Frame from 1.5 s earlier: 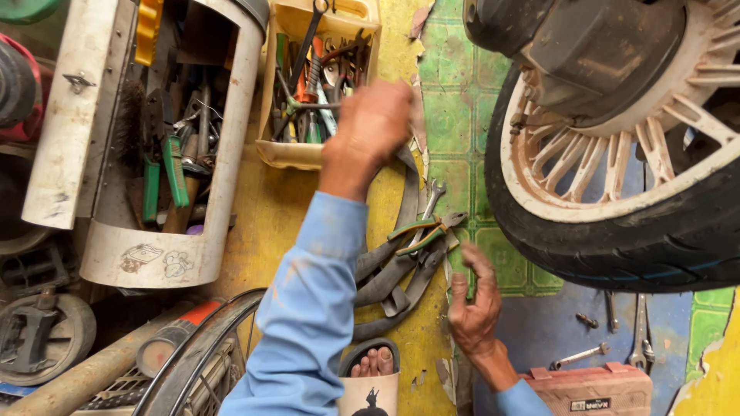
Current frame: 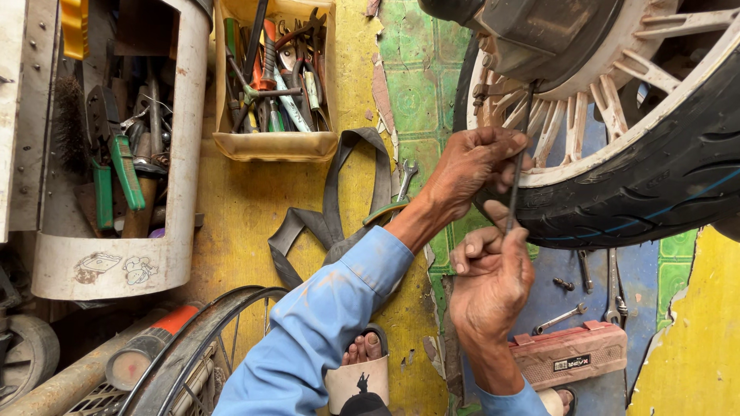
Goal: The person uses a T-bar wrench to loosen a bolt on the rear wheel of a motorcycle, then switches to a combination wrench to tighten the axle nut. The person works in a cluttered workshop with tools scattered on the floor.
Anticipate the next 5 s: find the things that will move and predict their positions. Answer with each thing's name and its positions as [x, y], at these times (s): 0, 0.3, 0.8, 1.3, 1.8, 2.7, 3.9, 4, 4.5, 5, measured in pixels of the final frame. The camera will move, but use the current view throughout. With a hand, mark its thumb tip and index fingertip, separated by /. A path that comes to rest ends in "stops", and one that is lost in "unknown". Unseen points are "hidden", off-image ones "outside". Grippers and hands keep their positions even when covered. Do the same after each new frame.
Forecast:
long thin dark metal wrench: [520, 156] [542, 153] [524, 157] [536, 154] [564, 149] [487, 204] [514, 165] [521, 163] [526, 159] [526, 156]
left hand: [519, 139]/[523, 144] [528, 130]/[542, 130] [522, 138]/[530, 140] [525, 132]/[542, 137] [543, 114]/[561, 129] [504, 159]/[507, 166] [512, 140]/[521, 157] [516, 140]/[524, 157] [514, 133]/[524, 155] [520, 129]/[529, 149]
right hand: [527, 231]/[492, 207] [579, 227]/[525, 183] [534, 235]/[486, 218] [566, 233]/[511, 224] [630, 215]/[550, 193] [481, 239]/[456, 244] [500, 236]/[477, 241] [507, 237]/[485, 240] [524, 233]/[497, 235] [515, 228]/[495, 228]

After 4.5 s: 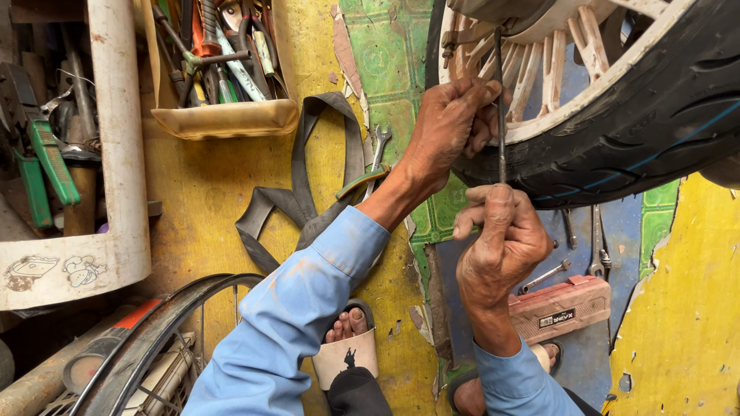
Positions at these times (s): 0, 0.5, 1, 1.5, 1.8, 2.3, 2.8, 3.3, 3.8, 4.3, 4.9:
long thin dark metal wrench: [501, 110] [501, 106] [486, 98] [491, 87] [490, 86] [487, 88] [488, 87] [453, 101] [414, 115] [399, 121] [430, 118]
left hand: [488, 81]/[500, 106] [494, 76]/[505, 98] [487, 78]/[496, 94] [495, 94]/[488, 90] [494, 99]/[487, 89] [488, 103]/[480, 94] [489, 99]/[482, 98] [457, 112]/[448, 119] [422, 100]/[409, 118] [408, 104]/[397, 120] [437, 113]/[429, 117]
right hand: [501, 192]/[474, 196] [491, 187]/[471, 189] [471, 177]/[443, 170] [465, 180]/[437, 180] [456, 184]/[440, 170] [446, 182]/[430, 183] [440, 180]/[436, 173] [436, 196]/[425, 200] [424, 193]/[413, 194] [401, 189]/[393, 192] [424, 188]/[408, 195]

